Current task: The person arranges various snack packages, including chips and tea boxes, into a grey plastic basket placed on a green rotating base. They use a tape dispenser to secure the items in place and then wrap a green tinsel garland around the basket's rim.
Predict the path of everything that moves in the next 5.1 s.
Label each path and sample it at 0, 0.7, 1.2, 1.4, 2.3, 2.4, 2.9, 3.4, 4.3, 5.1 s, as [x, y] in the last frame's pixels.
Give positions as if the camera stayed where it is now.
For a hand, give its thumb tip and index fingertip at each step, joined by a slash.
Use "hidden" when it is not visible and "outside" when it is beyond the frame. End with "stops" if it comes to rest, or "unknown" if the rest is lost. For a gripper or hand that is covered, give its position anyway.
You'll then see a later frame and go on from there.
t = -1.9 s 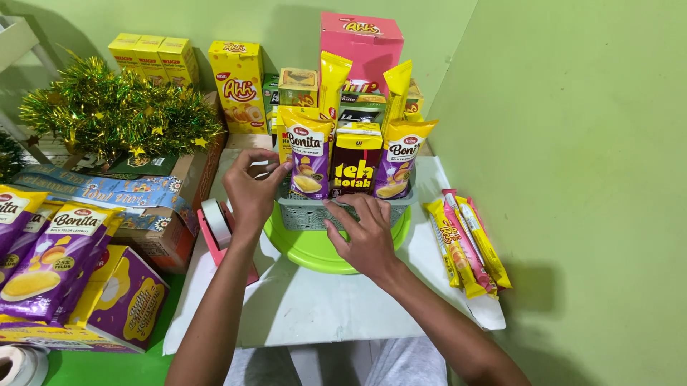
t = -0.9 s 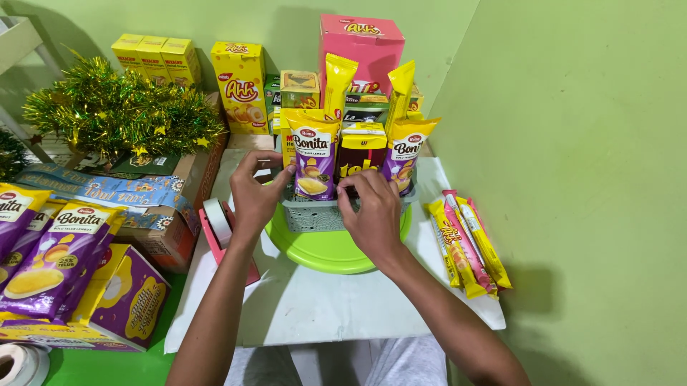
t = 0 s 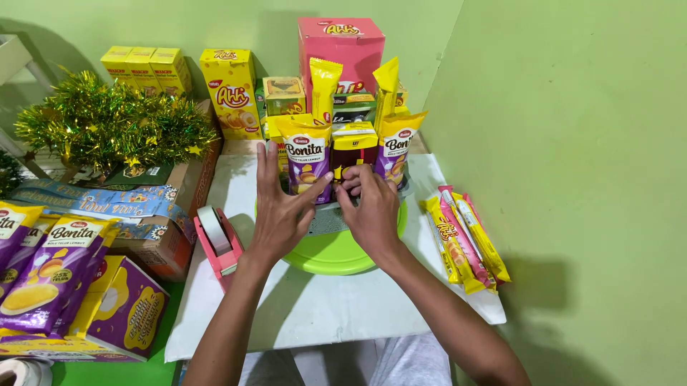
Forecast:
left hand: [311, 196]/[333, 177] [303, 196]/[334, 173] [306, 201]/[335, 178] [308, 200]/[315, 171] [325, 165]/[337, 125] [326, 163]/[339, 124] [280, 120]/[286, 110] [281, 109]/[287, 115] [299, 123]/[292, 115] [327, 166]/[284, 96]
right hand: [339, 187]/[346, 179] [341, 185]/[352, 177] [341, 194]/[355, 188] [342, 187]/[356, 186] [336, 220]/[319, 205] [336, 221]/[319, 206] [335, 221]/[318, 205] [334, 222]/[317, 205] [335, 225]/[323, 208] [342, 193]/[343, 192]

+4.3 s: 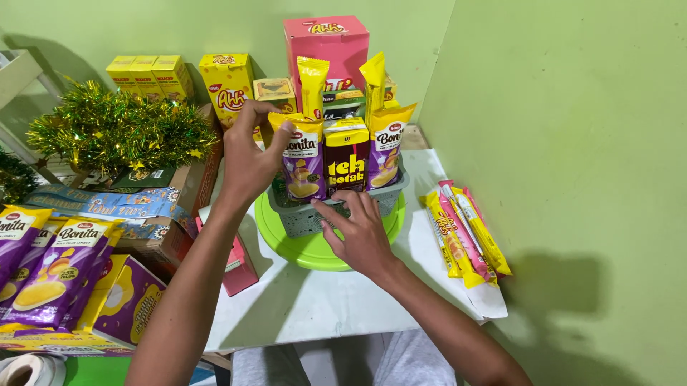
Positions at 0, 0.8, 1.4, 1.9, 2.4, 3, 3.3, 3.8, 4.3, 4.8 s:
left hand: [284, 121]/[277, 114] [314, 163]/[268, 95] [309, 218]/[290, 216] [304, 222]/[307, 214] [300, 222]/[305, 213] [299, 228]/[301, 211] [297, 230]/[298, 211] stops
right hand: [327, 221]/[314, 205] [333, 189]/[334, 188] [339, 188]/[339, 182] [333, 185]/[340, 180] [332, 181]/[348, 175] [326, 177]/[338, 180] [325, 181]/[335, 182] [329, 181]/[330, 185] [331, 176]/[331, 185] [337, 232]/[336, 230]

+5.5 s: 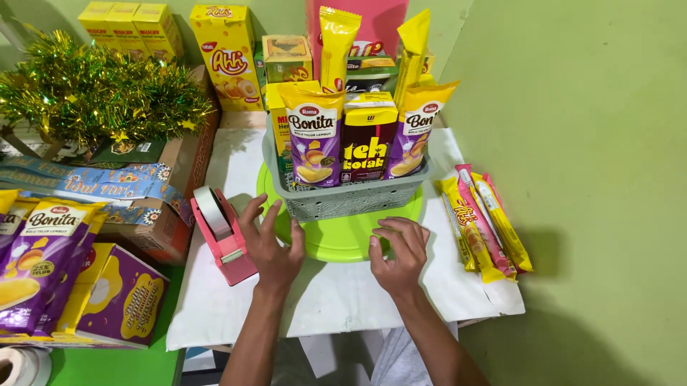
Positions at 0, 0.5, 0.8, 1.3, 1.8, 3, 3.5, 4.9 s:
grey plastic basket filled with snacks: [348, 188] [348, 187] [349, 184] [348, 180] [337, 177] stops
green and gold tinsel garland: [97, 88] [97, 88] [97, 88] [97, 88] [97, 88] [97, 88] [78, 85] [10, 41]
left hand: [292, 219]/[280, 202] [306, 216]/[280, 201] [299, 215]/[276, 198] [305, 218]/[307, 219] [303, 214]/[302, 218] [189, 168]/[189, 159] [53, 113]/[55, 90] outside
right hand: [374, 234]/[373, 233] [385, 231]/[381, 234] [391, 230]/[388, 231] [402, 224]/[419, 212] [402, 224]/[406, 214] [177, 160]/[184, 165] [139, 109]/[86, 62] [178, 42]/outside

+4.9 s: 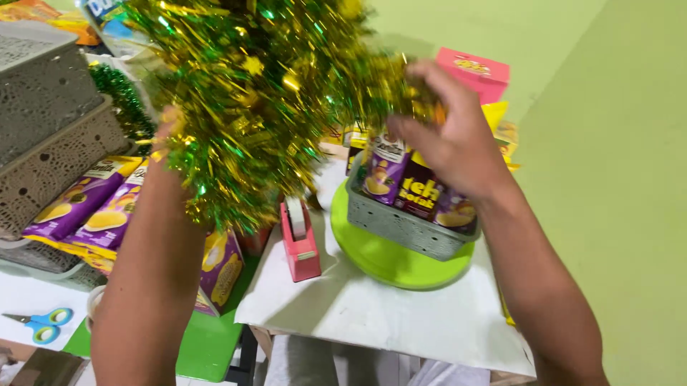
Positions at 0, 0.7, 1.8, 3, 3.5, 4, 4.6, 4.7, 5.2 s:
green and gold tinsel garland: [258, 91] [444, 251] [395, 255] hidden [492, 47] [478, 5] [473, 58] [474, 62] [515, 102]
left hand: [258, 3]/outside [387, 182]/[399, 175] [373, 300]/[396, 215] [556, 182]/[545, 113] [397, 31]/outside [388, 26]/[385, 7] [390, 82]/[386, 63] [392, 89]/[387, 68] [371, 138]/[348, 112]
right hand: [389, 118]/[396, 77] [539, 234]/[522, 253] [399, 345]/[427, 285] unknown

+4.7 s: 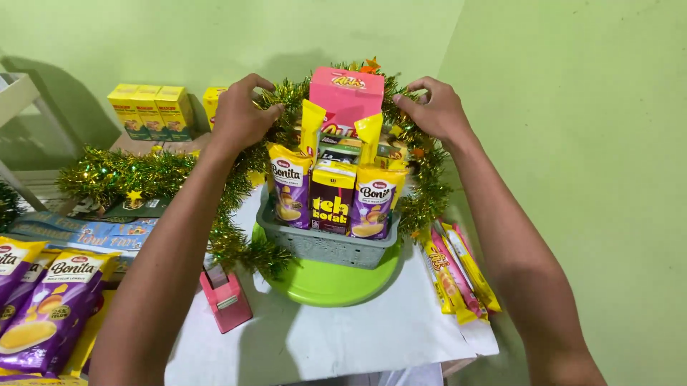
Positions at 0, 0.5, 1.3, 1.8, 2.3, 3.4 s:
green and gold tinsel garland: [352, 73] [390, 107] [393, 117] [391, 117] [393, 114] [336, 274]
left hand: [281, 108]/[271, 88] [260, 163]/[233, 139] [268, 236]/[239, 229] [273, 245]/[251, 235] [289, 263]/[249, 252] [280, 280]/[272, 267]
right hand: [398, 96]/[410, 90] [429, 163]/[444, 145] [407, 246]/[415, 244] [401, 247]/[399, 242] [430, 243]/[427, 248] [379, 281]/[378, 267]

